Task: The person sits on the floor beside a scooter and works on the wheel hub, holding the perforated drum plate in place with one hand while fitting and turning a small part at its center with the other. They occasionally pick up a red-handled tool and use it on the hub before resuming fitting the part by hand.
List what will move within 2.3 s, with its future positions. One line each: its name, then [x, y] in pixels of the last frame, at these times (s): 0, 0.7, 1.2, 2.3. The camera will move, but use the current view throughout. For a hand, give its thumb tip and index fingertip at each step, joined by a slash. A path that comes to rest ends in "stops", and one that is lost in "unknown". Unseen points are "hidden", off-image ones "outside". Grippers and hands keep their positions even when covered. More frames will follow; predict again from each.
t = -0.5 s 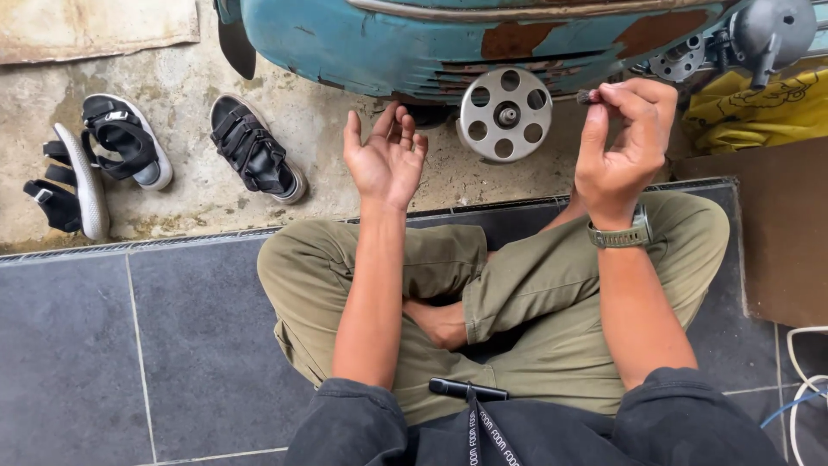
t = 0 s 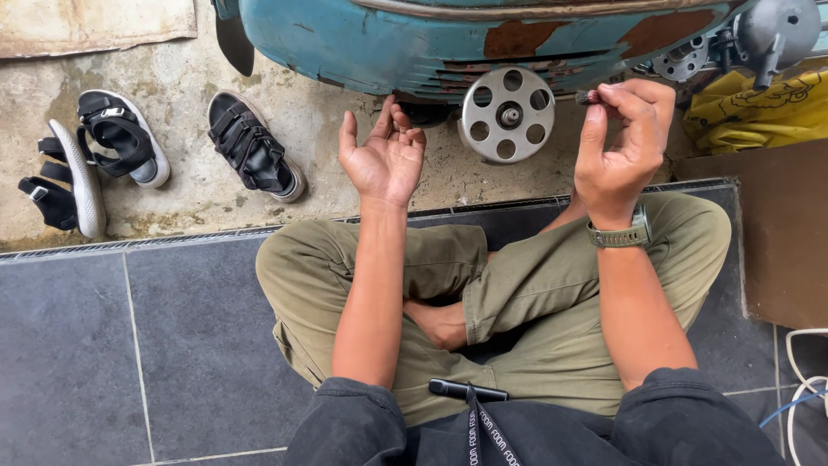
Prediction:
small dark metal part: [589, 97] [587, 99] [570, 107] [549, 134]
left hand: [347, 115]/[388, 95] [355, 110]/[385, 99] [381, 124]/[393, 128] [508, 167]/[448, 92]
right hand: [594, 107]/[599, 89] [594, 109]/[599, 91] [579, 114]/[579, 100] [556, 144]/[562, 128]

